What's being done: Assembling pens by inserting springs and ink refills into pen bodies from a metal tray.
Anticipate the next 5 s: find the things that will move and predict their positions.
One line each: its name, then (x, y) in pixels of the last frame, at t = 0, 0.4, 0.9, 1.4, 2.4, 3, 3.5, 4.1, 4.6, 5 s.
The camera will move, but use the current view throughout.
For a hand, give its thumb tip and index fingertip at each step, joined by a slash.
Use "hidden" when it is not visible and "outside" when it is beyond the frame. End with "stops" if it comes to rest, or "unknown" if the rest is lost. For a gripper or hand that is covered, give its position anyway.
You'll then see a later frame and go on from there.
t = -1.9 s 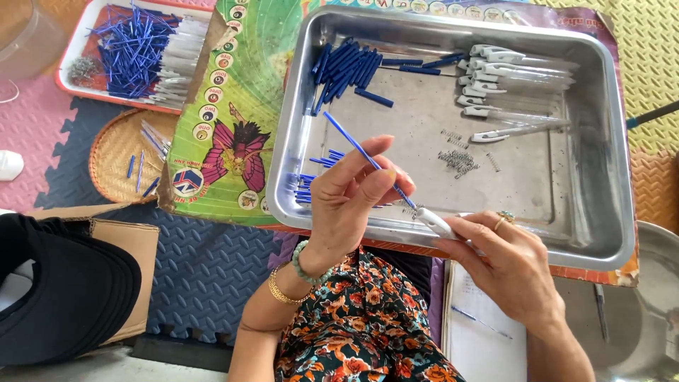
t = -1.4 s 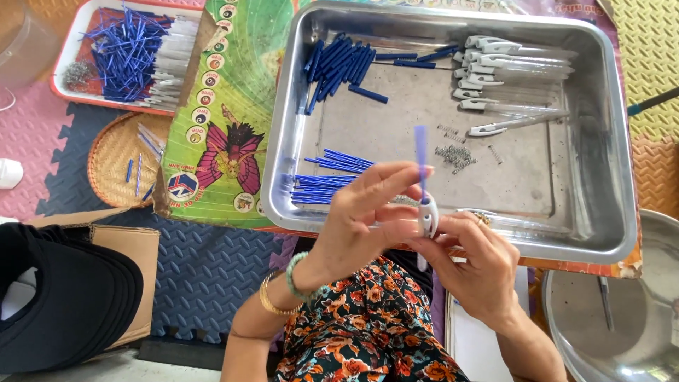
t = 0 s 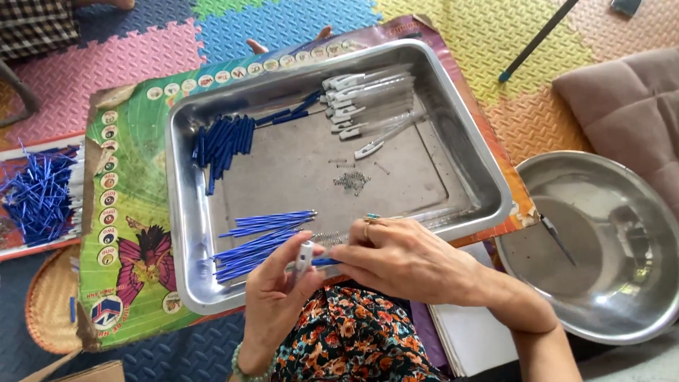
white and clear pen body: (302, 263) (321, 284) (334, 276) (333, 282) (329, 287) (327, 282) (326, 279) (319, 279) (310, 280) (307, 283)
dark blue pen plunger: (328, 261) (347, 277) (359, 253) (345, 258) (331, 265) (322, 267) (316, 271) (296, 275) (308, 267) (310, 267)
left hand: (323, 278)/(305, 231) (333, 294)/(333, 260) (334, 280)/(342, 249) (347, 295)/(345, 259) (346, 297)/(343, 262) (341, 291)/(336, 265) (338, 288)/(333, 263) (332, 289)/(326, 262) (328, 291)/(323, 257) (325, 293)/(322, 260)
right hand: (345, 267)/(332, 253) (341, 290)/(338, 282) (390, 243)/(392, 229) (376, 246)/(380, 232) (368, 252)/(375, 233) (353, 264)/(375, 239) (357, 258)/(380, 238) (353, 252)/(376, 230) (357, 252)/(355, 229) (359, 242)/(365, 231)

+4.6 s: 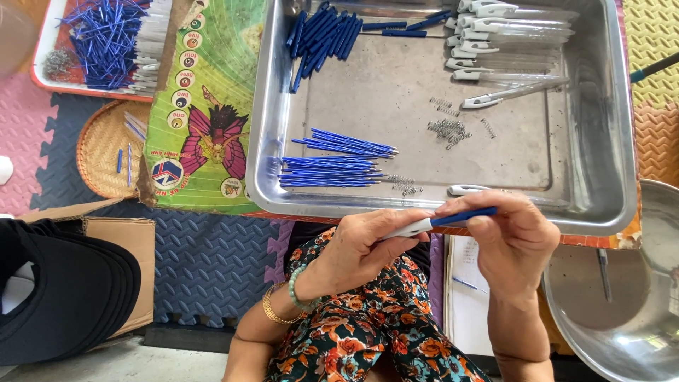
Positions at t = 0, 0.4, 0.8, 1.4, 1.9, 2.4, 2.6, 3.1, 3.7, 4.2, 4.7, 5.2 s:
white and clear pen body: (403, 230) (399, 232) (397, 233) (390, 231) (389, 232) (392, 231) (392, 230) (398, 231) (412, 238) (418, 236) stops
dark blue pen plunger: (465, 216) (466, 217) (459, 220) (453, 217) (449, 219) (447, 221) (449, 220) (439, 219) hidden hidden (452, 226) (453, 224)
left hand: (416, 247)/(428, 213) (412, 248)/(427, 216) (406, 251)/(426, 217) (397, 240)/(419, 209) (394, 237)/(416, 209) (399, 236)/(415, 210) (401, 235)/(416, 208) (406, 238)/(419, 212) (420, 246)/(429, 217) stops
right hand: (470, 223)/(476, 200) (479, 215)/(487, 206) (466, 225)/(477, 213) (463, 216)/(465, 208) (462, 219)/(464, 207) (447, 219)/(455, 212) (451, 220)/(456, 213) (445, 222)/(459, 214) (443, 240)/(435, 224) (449, 228)/(447, 225) (449, 231)/(456, 223) (457, 224)/(447, 221)

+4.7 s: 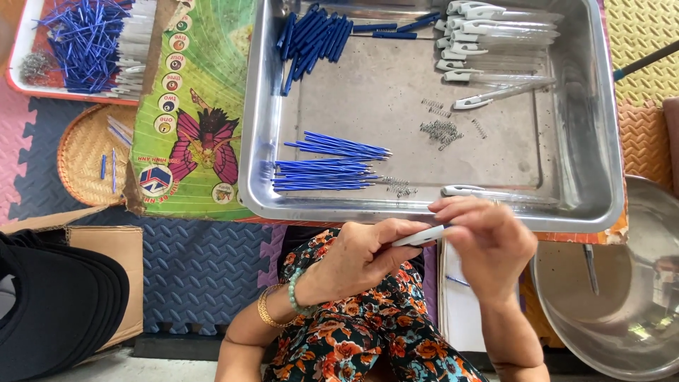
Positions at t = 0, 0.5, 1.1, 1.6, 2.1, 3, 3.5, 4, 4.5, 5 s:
white and clear pen body: (415, 238) (414, 234) (419, 232) (421, 233) (426, 241) (415, 237) (410, 234) (412, 235) (407, 234) (399, 229)
dark blue pen plunger: (447, 226) (448, 224) (451, 223) (454, 222) (464, 226) (471, 218) (467, 218) (466, 223) (461, 222) (459, 217)
left hand: (414, 246)/(428, 221) (410, 245)/(428, 221) (417, 244)/(430, 212) (406, 248)/(424, 216) (413, 256)/(429, 227) (405, 247)/(433, 221) (400, 245)/(428, 216) (401, 250)/(428, 218) (402, 253)/(426, 218) (396, 247)/(414, 216)
right hand: (443, 231)/(450, 223) (452, 224)/(441, 220) (444, 232)/(442, 217) (460, 217)/(458, 215) (459, 229)/(453, 214) (486, 211)/(499, 207) (470, 223)/(490, 205) (464, 226)/(480, 213) (454, 224)/(470, 211) (460, 213)/(469, 208)

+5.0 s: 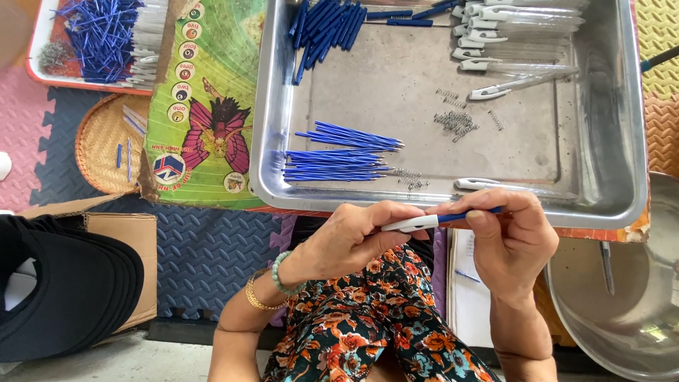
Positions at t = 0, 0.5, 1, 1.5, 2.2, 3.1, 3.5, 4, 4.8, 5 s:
white and clear pen body: (407, 225) (408, 225) (412, 225) (411, 227) (414, 226) (429, 221) (432, 224) (429, 228) (429, 229) (423, 223)
left hand: (404, 243)/(423, 213) (401, 235)/(419, 212) (407, 233)/(419, 214) (408, 246)/(420, 221) (414, 243)/(424, 216) (418, 239)/(438, 209) (415, 231)/(439, 217) (419, 255)/(437, 221) (421, 253)/(438, 221) (415, 251)/(433, 217)
right hand: (471, 211)/(480, 205) (461, 212)/(477, 204) (459, 218)/(481, 205) (464, 227)/(485, 212) (457, 220)/(477, 209) (473, 223)/(470, 207) (474, 216)/(472, 198) (461, 224)/(470, 213) (472, 218)/(478, 214) (471, 220)/(475, 203)

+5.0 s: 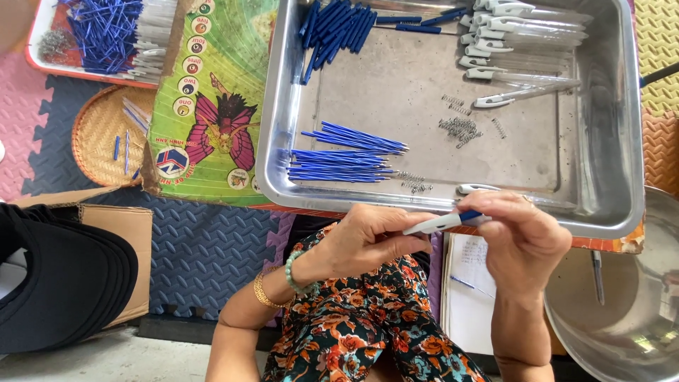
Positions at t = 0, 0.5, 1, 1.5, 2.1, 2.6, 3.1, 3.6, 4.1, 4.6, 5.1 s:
white and clear pen body: (429, 225) (436, 230) (428, 230) (421, 226) (424, 227) (426, 229) (439, 228) (545, 265) (603, 269) (586, 274) (586, 274)
dark blue pen plunger: (471, 214) (480, 224) (499, 217) (480, 211) (477, 215) (481, 222) (556, 244) (625, 265) hidden hidden hidden
left hand: (420, 252)/(440, 220) (421, 258)/(443, 225) (416, 253)/(438, 223) (410, 250)/(432, 221) (415, 251)/(433, 218) (415, 252)/(433, 220) (423, 241)/(445, 213) (445, 266)/(476, 239) (340, 262)/(355, 242) (344, 132)/(345, 126) (351, 131)/(352, 130)
right hand: (476, 224)/(481, 207) (476, 232)/(472, 216) (546, 218)/(532, 205) (514, 204)/(517, 200) (495, 210)/(499, 197) (496, 223)/(506, 212) (471, 246)/(458, 216) (568, 267)/(555, 243) (610, 255)/(614, 265) (663, 198)/(646, 181) (430, 173)/(429, 166)

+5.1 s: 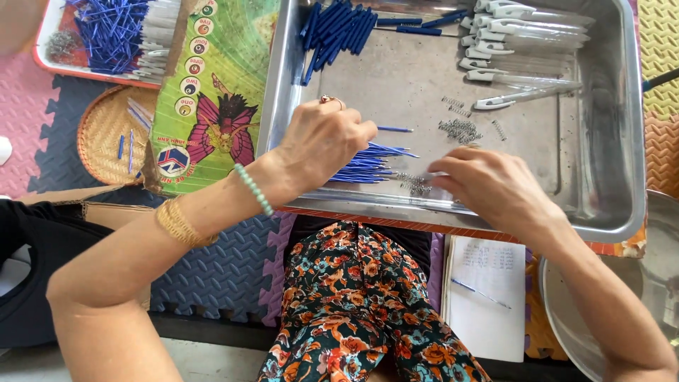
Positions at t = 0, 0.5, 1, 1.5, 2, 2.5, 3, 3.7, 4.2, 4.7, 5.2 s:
blue ink refill: hidden (354, 190) (360, 196) (362, 179) (372, 188) (378, 199) (354, 172) (395, 195) hidden hidden hidden
small metal spring: hidden (419, 186) (427, 183) (437, 195) (425, 206) (409, 229) (402, 205) hidden hidden hidden hidden
white and clear pen body: (503, 202) (503, 202) (503, 202) (503, 202) (503, 202) (488, 196) (514, 196) (396, 247) (383, 213) (357, 191) (378, 208)
dark blue pen plunger: (419, 30) (419, 30) (419, 30) (419, 30) (419, 30) (419, 30) (419, 30) (419, 30) (419, 30) (420, 68) (441, 185)
left hand: (355, 136)/(355, 135) (353, 189)/(359, 175) (346, 201)/(327, 142) (354, 181)/(339, 128) (370, 193)/(364, 141) (392, 212)/(400, 195) (369, 186)/(377, 158) (403, 228)/(421, 200) (397, 241)/(400, 192) (364, 210)/(377, 170) (384, 224)/(401, 186)
right hand: (433, 179)/(432, 172) (429, 175)/(430, 172) (441, 191)/(438, 176) (439, 208)/(441, 190) (432, 221)/(432, 202) (477, 212)/(466, 182) (503, 200)/(504, 176) (405, 253)/(417, 224) (439, 69)/(444, 81) (440, 77)/(445, 71) (478, 193)/(454, 174)

